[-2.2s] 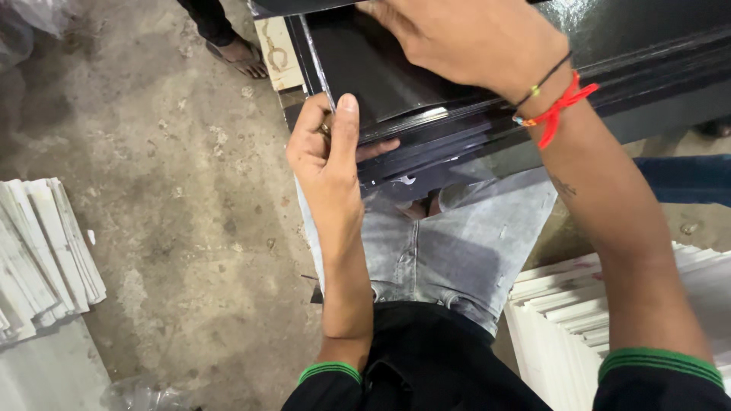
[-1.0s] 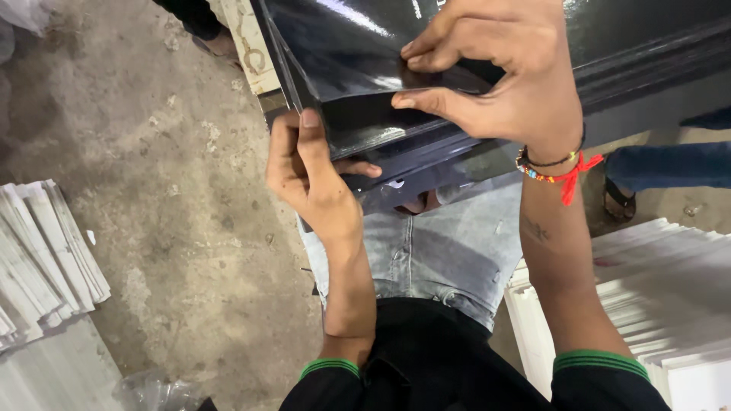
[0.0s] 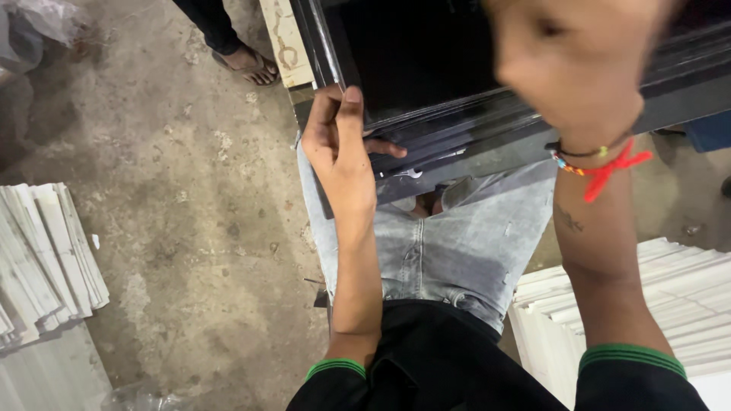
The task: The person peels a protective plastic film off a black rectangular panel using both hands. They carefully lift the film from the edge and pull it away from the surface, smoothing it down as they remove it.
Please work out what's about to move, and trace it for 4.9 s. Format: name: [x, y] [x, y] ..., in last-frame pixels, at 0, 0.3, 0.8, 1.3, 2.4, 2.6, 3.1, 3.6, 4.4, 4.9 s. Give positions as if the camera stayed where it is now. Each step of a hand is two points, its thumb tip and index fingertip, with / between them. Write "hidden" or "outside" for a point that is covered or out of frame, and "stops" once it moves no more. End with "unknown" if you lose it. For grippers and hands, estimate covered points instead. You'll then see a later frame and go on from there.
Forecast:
glossy black sheet: [414, 13] [394, 12] outside outside hidden hidden hidden hidden hidden hidden
glossy black sheet: [445, 51] [445, 51] [471, 48] [511, 34] outside outside outside outside hidden hidden
glossy black sheet: hidden hidden hidden [402, 73] [402, 73] [402, 73] [460, 57] [460, 34] [463, 20] [453, 15]
left hand: [349, 91]/[364, 101] [354, 93]/[365, 92] [359, 77]/[361, 106] [335, 95]/[353, 97] [364, 76]/[352, 65] [366, 78]/[349, 60] [378, 73]/[362, 72] [350, 76]/[359, 66] [360, 88]/[356, 60] [371, 84]/[372, 73]
right hand: [532, 10]/[519, 8] [417, 25]/outside [439, 111]/[441, 35] [439, 53]/[449, 36] outside [424, 26]/[418, 4] [438, 101]/[436, 29] [448, 44]/[471, 30] [437, 86]/[446, 52] [473, 41]/[463, 14]

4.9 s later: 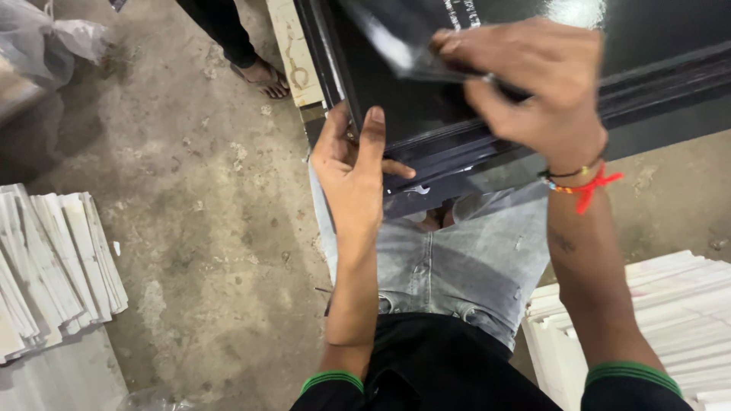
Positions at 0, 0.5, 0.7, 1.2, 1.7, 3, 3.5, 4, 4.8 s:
glossy black sheet: [457, 40] [457, 24] [450, 20] [450, 20] hidden hidden hidden hidden hidden
glossy black sheet: [423, 108] [423, 108] [423, 108] [468, 70] [469, 21] outside [466, 0] [466, 0] hidden
glossy black sheet: hidden hidden hidden hidden [423, 89] [435, 76] [461, 74] [482, 53] [471, 13]
glossy black sheet: hidden hidden hidden hidden hidden hidden hidden [426, 95] [448, 76]
left hand: [375, 111]/[377, 98] [376, 109]/[380, 99] [372, 108]/[376, 99] [356, 114]/[365, 119] [361, 110]/[369, 102] [376, 95]/[378, 99] [367, 105]/[377, 113] [375, 96]/[387, 95] [427, 38]/[409, 62]
right hand: [476, 68]/[465, 44] [401, 81]/[392, 38] [402, 123]/[403, 59] [437, 124]/[444, 67] [460, 60]/[479, 54] [400, 59]/[386, 13] [449, 106]/[450, 51] [455, 81]/[458, 48] [481, 42]/[492, 30]

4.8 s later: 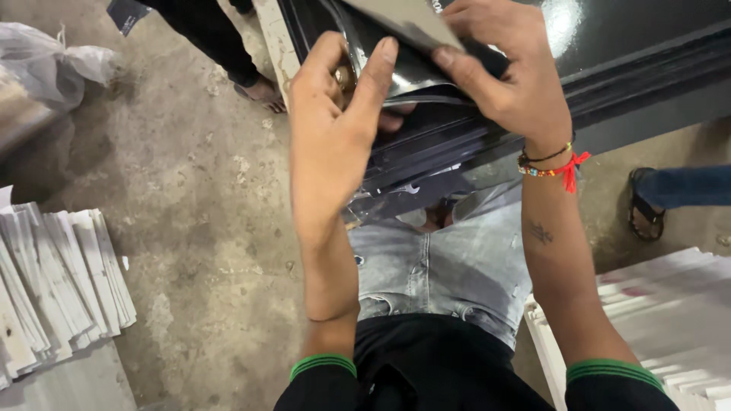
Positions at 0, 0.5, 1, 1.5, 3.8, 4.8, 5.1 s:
glossy black sheet: [440, 25] [434, 28] [428, 31] [421, 35] hidden hidden hidden
glossy black sheet: [417, 80] [426, 72] [435, 87] [436, 89] [388, 29] hidden hidden
glossy black sheet: hidden hidden hidden hidden [426, 82] [435, 34] [437, 67]
left hand: [392, 46]/[381, 69] [367, 95]/[361, 87] [364, 89]/[355, 88] [308, 97]/[336, 92] [351, 50]/[339, 45] [346, 66]/[345, 60] [347, 71]/[341, 65]
right hand: [449, 50]/[459, 39] [441, 29]/[428, 23] unknown

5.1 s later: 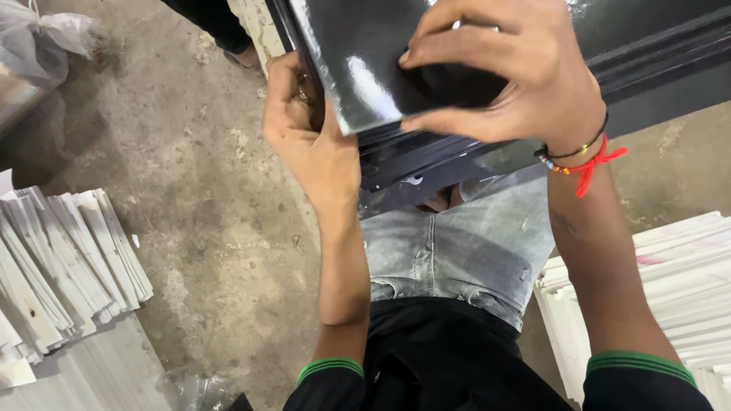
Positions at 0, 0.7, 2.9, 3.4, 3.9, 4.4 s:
glossy black sheet: [445, 63] [577, 13] hidden hidden hidden hidden
glossy black sheet: hidden hidden [497, 30] [442, 26] [382, 21] [341, 25]
glossy black sheet: hidden hidden [418, 69] [416, 64] [409, 87] [420, 80]
left hand: [336, 70]/[329, 65] [348, 58]/[347, 74] [356, 34]/[333, 90] [335, 58]/[269, 22] [322, 59]/[331, 68] [312, 56]/[321, 97]
right hand: [428, 115]/[437, 63] [405, 27]/[409, 20] outside/[574, 2] [514, 5]/[509, 14] [388, 68]/[409, 17] [407, 127]/[389, 65]

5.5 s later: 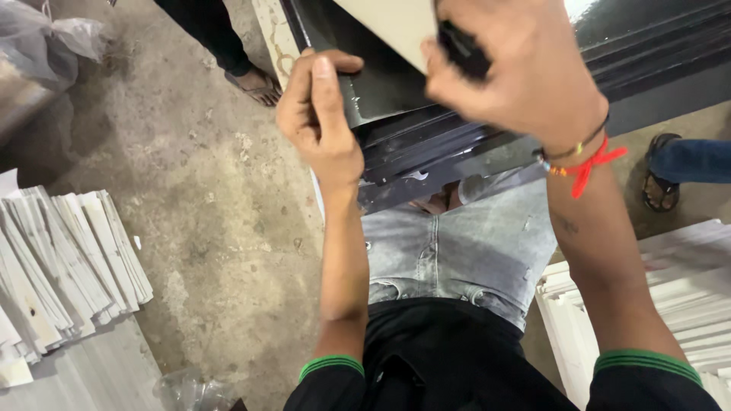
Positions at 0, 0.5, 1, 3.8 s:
left hand: [323, 63]/[353, 68] [358, 75]/[367, 53] [362, 65]/[365, 55] [361, 61]/[336, 46]
right hand: [456, 40]/[467, 47] [551, 6]/[546, 23] [404, 50]/[413, 6] [437, 99]/[471, 40]

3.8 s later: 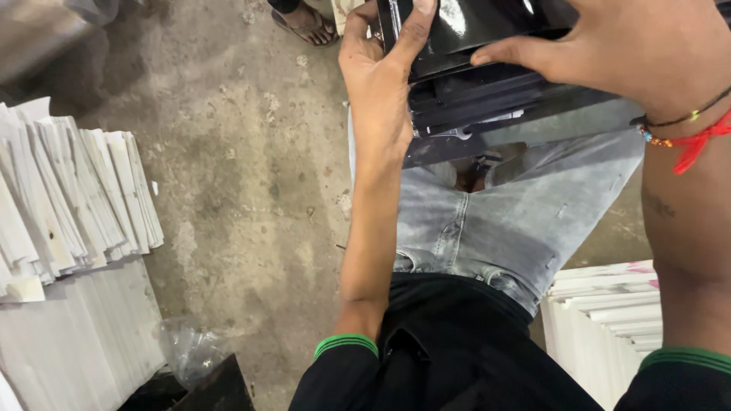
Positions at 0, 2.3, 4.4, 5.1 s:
glossy black sheet: hidden hidden [485, 5] [507, 4]
left hand: [425, 7]/outside [435, 2]/[409, 14] stops
right hand: [493, 59]/[538, 1] [502, 59]/outside [503, 14]/outside [513, 36]/outside

